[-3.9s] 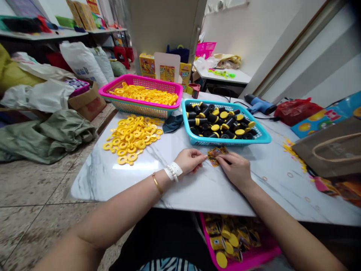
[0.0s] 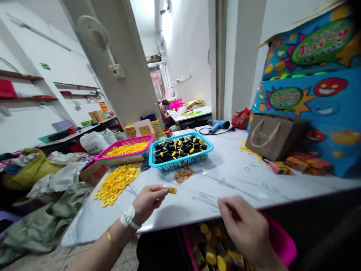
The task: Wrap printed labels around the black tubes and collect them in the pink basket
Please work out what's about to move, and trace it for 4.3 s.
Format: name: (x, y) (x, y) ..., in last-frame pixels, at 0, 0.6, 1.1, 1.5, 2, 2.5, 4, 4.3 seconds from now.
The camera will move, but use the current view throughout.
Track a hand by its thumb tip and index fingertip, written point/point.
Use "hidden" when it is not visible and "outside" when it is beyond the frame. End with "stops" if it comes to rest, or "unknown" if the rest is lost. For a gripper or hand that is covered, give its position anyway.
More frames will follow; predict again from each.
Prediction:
yellow printed label sleeve: (171, 190) (156, 186) (137, 195) (135, 194) (141, 197) (139, 202) (133, 227) (137, 230)
black tube with yellow cap: hidden hidden hidden (189, 151) (149, 192) (149, 201) (134, 227) (138, 230)
left hand: (171, 191)/(169, 196) (154, 187)/(155, 187) (135, 192)/(137, 196) (131, 191)/(137, 197) (138, 197)/(139, 198) (138, 198)/(141, 204) (133, 228)/(143, 223) (133, 221)/(145, 226)
right hand: (222, 204)/(219, 206) (200, 153)/(198, 153) (191, 154)/(193, 152) (187, 157)/(184, 153) (151, 197)/(147, 188) (151, 205)/(144, 193) (142, 239)/(134, 215) (149, 235)/(133, 221)

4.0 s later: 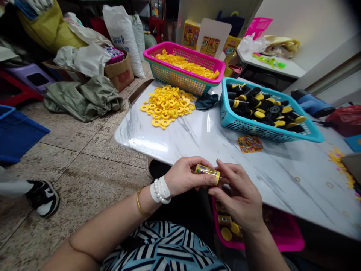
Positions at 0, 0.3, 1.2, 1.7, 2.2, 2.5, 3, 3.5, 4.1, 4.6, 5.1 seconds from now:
pink basket of labelled tubes: (257, 224) (257, 224) (257, 224) (257, 224) (257, 224) (257, 224) (257, 224) (240, 205) (249, 215) (238, 207) (235, 206)
yellow printed label sleeve: (206, 172) (214, 179) (214, 191) (238, 208) hidden hidden hidden hidden hidden hidden hidden
black tube with yellow cap: (209, 173) (216, 179) (215, 192) (237, 210) hidden hidden hidden hidden hidden hidden hidden
left hand: (222, 181)/(216, 173) (219, 172)/(216, 175) (219, 171)/(212, 180) (246, 195)/(235, 203) (233, 220)/(227, 214) (222, 202)/(215, 201) (229, 197)/(224, 189) unknown
right hand: (211, 186)/(217, 164) (222, 188)/(224, 173) (217, 199)/(220, 182) (239, 222)/(242, 218) (242, 229)/(248, 215) (267, 226)/(274, 216) (260, 223)/(272, 212) (283, 235)/(300, 242) (276, 200)/(282, 201) (270, 198)/(274, 199) (265, 193)/(268, 192)

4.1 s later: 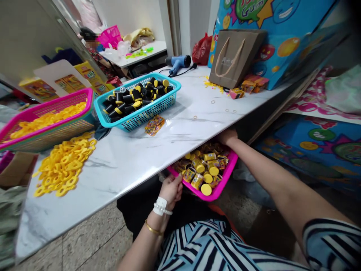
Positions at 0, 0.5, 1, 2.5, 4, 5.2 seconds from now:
pink basket of labelled tubes: (203, 167) (197, 169) (196, 170) (204, 169) stops
left hand: (183, 172)/(179, 179) (173, 172)/(170, 179) (172, 173)/(167, 184) unknown
right hand: (214, 137)/(218, 133) (212, 138)/(215, 136) (207, 139)/(209, 137) (198, 155)/(196, 146) (198, 177)/(193, 165) (165, 95)/(162, 98)

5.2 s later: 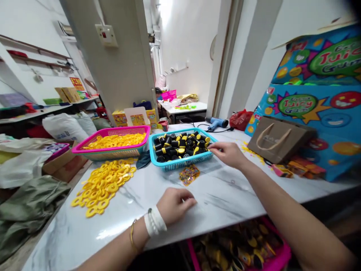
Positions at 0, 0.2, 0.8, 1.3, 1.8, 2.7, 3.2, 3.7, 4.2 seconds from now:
black tube with yellow cap: hidden (197, 148) (205, 182) (203, 183) (203, 183) (207, 181) (202, 203) (155, 217) (156, 218)
yellow printed label sleeve: hidden hidden hidden hidden hidden (175, 201) (162, 211) (145, 236) hidden
pile of printed labels: (190, 175) (190, 175) (194, 173) (193, 174) (192, 180) (187, 190) (187, 190) (187, 190) (183, 191)
left hand: (194, 202)/(194, 206) (175, 179)/(176, 183) (189, 174)/(188, 176) (184, 173)/(187, 174) (185, 175)/(188, 175) (176, 201)/(173, 194) (167, 210)/(172, 197) (143, 229)/(143, 221) (146, 265)/(153, 266)
right hand: (213, 152)/(208, 153) (201, 151)/(195, 149) (204, 191)/(200, 179) (199, 167)/(201, 171) (195, 173)/(196, 173) (200, 187)/(199, 176) (196, 210)/(198, 193) (156, 224)/(154, 201) (173, 204)/(173, 203)

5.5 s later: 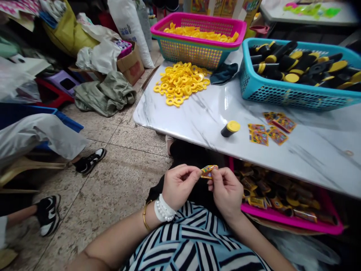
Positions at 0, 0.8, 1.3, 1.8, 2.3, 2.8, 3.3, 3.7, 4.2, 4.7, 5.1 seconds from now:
black tube with yellow cap: (230, 129) (230, 129) (230, 129) (231, 162) (222, 168) (208, 178) (210, 176) (222, 180) (216, 177) (216, 178) (219, 186)
yellow printed label sleeve: (208, 172) (207, 171) (199, 172) (208, 161) (212, 166) (205, 176) (209, 175) (222, 180) (217, 177) (217, 177) (219, 185)
left hand: (200, 171)/(201, 175) (196, 169)/(194, 173) (201, 170)/(198, 171) (205, 162)/(203, 162) (212, 163)/(206, 164) (214, 179)/(210, 169) (213, 176)/(210, 171) (222, 186)/(231, 185) (221, 185)/(220, 174) (221, 173)/(215, 176) (224, 177)/(220, 181)
right hand: (213, 171)/(212, 180) (211, 174)/(210, 179) (221, 156)/(220, 149) (235, 169)/(236, 159) (226, 177)/(230, 165) (216, 185)/(219, 176) (218, 184)/(219, 174) (225, 183)/(220, 181) (222, 184)/(221, 176) (222, 186)/(221, 176) (225, 189)/(222, 183)

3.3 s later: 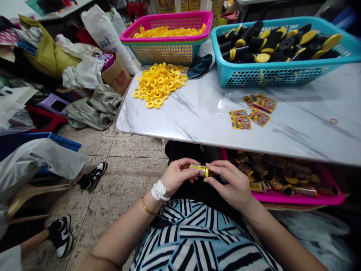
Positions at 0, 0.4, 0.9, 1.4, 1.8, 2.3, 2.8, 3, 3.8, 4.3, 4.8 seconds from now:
black tube with yellow cap: (200, 171) (212, 173) (206, 171) (207, 172) (210, 179) (207, 177) (211, 176) (208, 177) (209, 175) (205, 176) (206, 179)
yellow printed label sleeve: (198, 170) (211, 173) (205, 170) (206, 171) (208, 178) (207, 177) (209, 174) (206, 175) (207, 174) (203, 175) (204, 178)
left hand: (201, 170)/(199, 166) (209, 179)/(218, 176) (210, 178)/(209, 167) (208, 167)/(206, 170) (210, 169)/(210, 174) (209, 166)/(205, 175) (213, 172)/(211, 180) (212, 168)/(208, 179) (214, 180)/(213, 172) (212, 180)/(212, 175) (212, 185)/(213, 176)
right hand: (208, 177)/(206, 168) (214, 175)/(210, 174) (211, 176)/(210, 168) (212, 179)/(210, 169) (215, 181)/(212, 176) (211, 180)/(210, 172) (216, 181)/(218, 179) (214, 179)/(214, 178) (213, 181)/(212, 174) (214, 183)/(211, 172) (214, 185)/(212, 175)

